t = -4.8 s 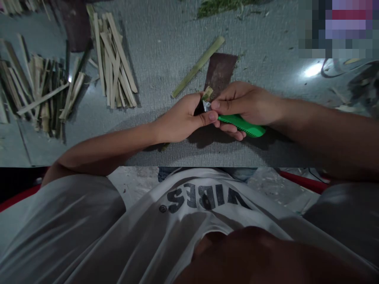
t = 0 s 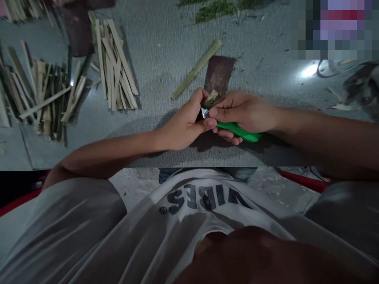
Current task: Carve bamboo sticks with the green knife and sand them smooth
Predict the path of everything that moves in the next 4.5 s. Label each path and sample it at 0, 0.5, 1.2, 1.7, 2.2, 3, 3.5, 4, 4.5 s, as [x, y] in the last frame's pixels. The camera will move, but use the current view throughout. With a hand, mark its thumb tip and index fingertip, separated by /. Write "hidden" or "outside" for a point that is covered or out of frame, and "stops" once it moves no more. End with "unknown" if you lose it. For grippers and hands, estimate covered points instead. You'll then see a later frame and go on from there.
green utility knife: [231, 128] [234, 125] [235, 102] [238, 102] [233, 121] [236, 124] [231, 127] stops
left hand: [227, 122]/[208, 110] [227, 119]/[205, 110] [219, 126]/[209, 109] [219, 111]/[205, 103] [219, 110]/[203, 100] [236, 115]/[198, 107] [234, 106]/[196, 105] [228, 112]/[195, 103] [231, 106]/[192, 105]
right hand: [197, 111]/[215, 130] [199, 111]/[217, 129] [203, 100]/[217, 98] [215, 73]/[221, 89] [211, 100]/[212, 124] [205, 108]/[215, 126] [202, 102]/[215, 124] [200, 104]/[216, 124] [199, 104]/[215, 123]

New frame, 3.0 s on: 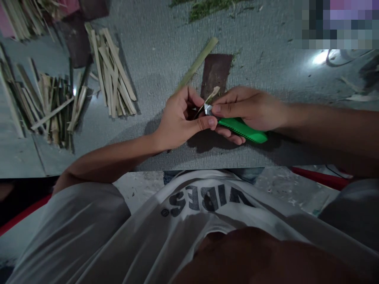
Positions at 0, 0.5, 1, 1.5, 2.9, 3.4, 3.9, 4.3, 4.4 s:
green utility knife: [235, 125] [229, 129] [229, 129] [230, 126] [232, 124] [225, 120] [241, 100] [241, 97] [237, 106]
thin green-skinned bamboo stick: [205, 103] [206, 103] [206, 101] [205, 100] [202, 98] [203, 97] [209, 100] [207, 90] [208, 92]
left hand: [234, 116]/[196, 109] [232, 106]/[194, 107] [227, 112]/[193, 105] [230, 106]/[190, 107] [222, 106]/[191, 103] [221, 103]/[194, 102] [214, 108]/[202, 99] [214, 96]/[201, 97] [214, 96]/[200, 98]
right hand: [201, 111]/[214, 128] [197, 106]/[214, 126] [195, 108]/[215, 126] [194, 108]/[213, 125] [194, 105]/[212, 122] [201, 88]/[216, 116] [210, 80]/[225, 87] [225, 59]/[223, 92] [216, 73]/[218, 104]

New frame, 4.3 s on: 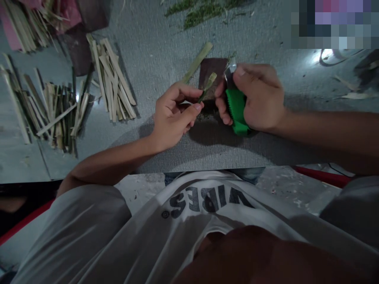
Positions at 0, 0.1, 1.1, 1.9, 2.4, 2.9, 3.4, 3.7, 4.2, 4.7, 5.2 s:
green utility knife: [235, 99] [232, 108] [228, 128] [229, 117] [226, 123] [226, 123] [225, 124] [224, 127] [223, 131] [224, 132] [222, 129]
thin green-skinned bamboo stick: [203, 93] [204, 95] [206, 102] [203, 98] [198, 98] [199, 97] [202, 102] [199, 103] [199, 104] [200, 106] [199, 102]
left hand: [210, 99]/[198, 100] [210, 99]/[197, 100] [219, 112]/[192, 111] [210, 108]/[198, 101] [216, 104]/[190, 106] [214, 102]/[194, 103] [207, 118]/[197, 110] [203, 119]/[197, 114] unknown
right hand: [217, 64]/[218, 94] [209, 77]/[213, 106] [194, 113]/[214, 127] [202, 96]/[212, 116] [199, 107]/[210, 121] [200, 102]/[209, 121] [200, 104]/[208, 124] [197, 116]/[207, 130] [197, 126]/[213, 135] [196, 123]/[209, 137] [194, 116]/[209, 130]

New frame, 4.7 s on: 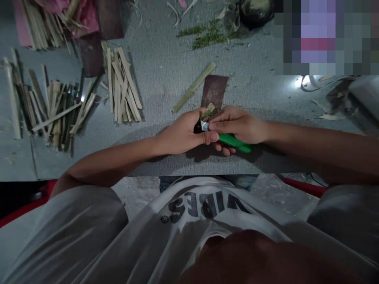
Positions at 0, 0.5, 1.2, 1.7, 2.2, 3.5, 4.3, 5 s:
left hand: [231, 143]/[211, 129] [230, 135]/[207, 136] [225, 143]/[206, 142] [226, 147]/[207, 143] [225, 148]/[215, 136] [222, 136]/[206, 124] [219, 138]/[205, 121] [219, 135]/[206, 123]

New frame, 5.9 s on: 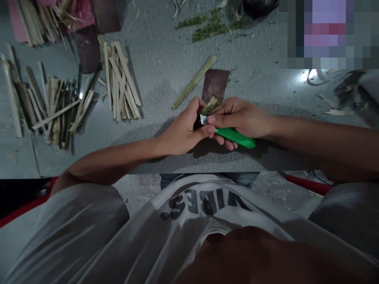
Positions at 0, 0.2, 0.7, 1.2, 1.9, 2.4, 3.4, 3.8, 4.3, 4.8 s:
green utility knife: [227, 133] [227, 133] [228, 134] [228, 134] [233, 117] [238, 106] [229, 132] [231, 132] [231, 122] [231, 129]
left hand: [220, 127]/[203, 117] [220, 130]/[203, 118] [219, 129]/[205, 117] [222, 133]/[203, 119] [220, 123]/[202, 118] [216, 123]/[202, 117] [223, 126]/[203, 117] [229, 134]/[203, 118] [212, 112]/[202, 110] [209, 111]/[197, 110]
right hand: [198, 122]/[210, 136] [197, 121]/[210, 136] [197, 123]/[211, 136] [198, 122]/[211, 136] [215, 90]/[219, 108] [209, 91]/[223, 100] [200, 120]/[212, 134] [199, 121]/[214, 136] [205, 105]/[216, 123] [205, 115]/[215, 130]

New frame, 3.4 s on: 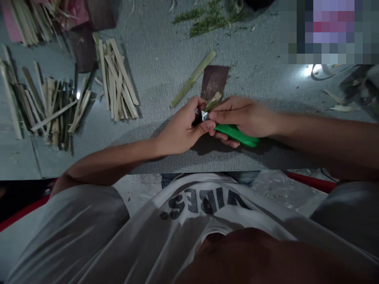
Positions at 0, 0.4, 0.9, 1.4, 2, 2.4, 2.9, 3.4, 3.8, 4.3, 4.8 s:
green utility knife: [229, 131] [231, 131] [231, 120] [231, 127] [231, 133] [229, 134] [226, 131] [227, 133] [228, 129] stops
thin green-skinned bamboo stick: [208, 106] [209, 106] [206, 103] [208, 100] [208, 110] [207, 107] [205, 104] [204, 105] [204, 102] stops
left hand: [223, 125]/[203, 115] [229, 133]/[202, 117] [211, 111]/[201, 109] [208, 109]/[196, 108] [223, 130]/[190, 117] [225, 127]/[191, 114] [222, 120]/[189, 114] [221, 124]/[191, 113] [221, 121]/[187, 111] [218, 113]/[187, 109] [219, 115]/[186, 110]
right hand: [198, 119]/[212, 134] [198, 120]/[213, 135] [204, 104]/[216, 121] [204, 114]/[214, 129] [199, 121]/[215, 135] [195, 118]/[213, 133] [196, 113]/[212, 131] [196, 114]/[215, 131] [196, 114]/[214, 128] [194, 102]/[209, 122] [194, 103]/[211, 123]

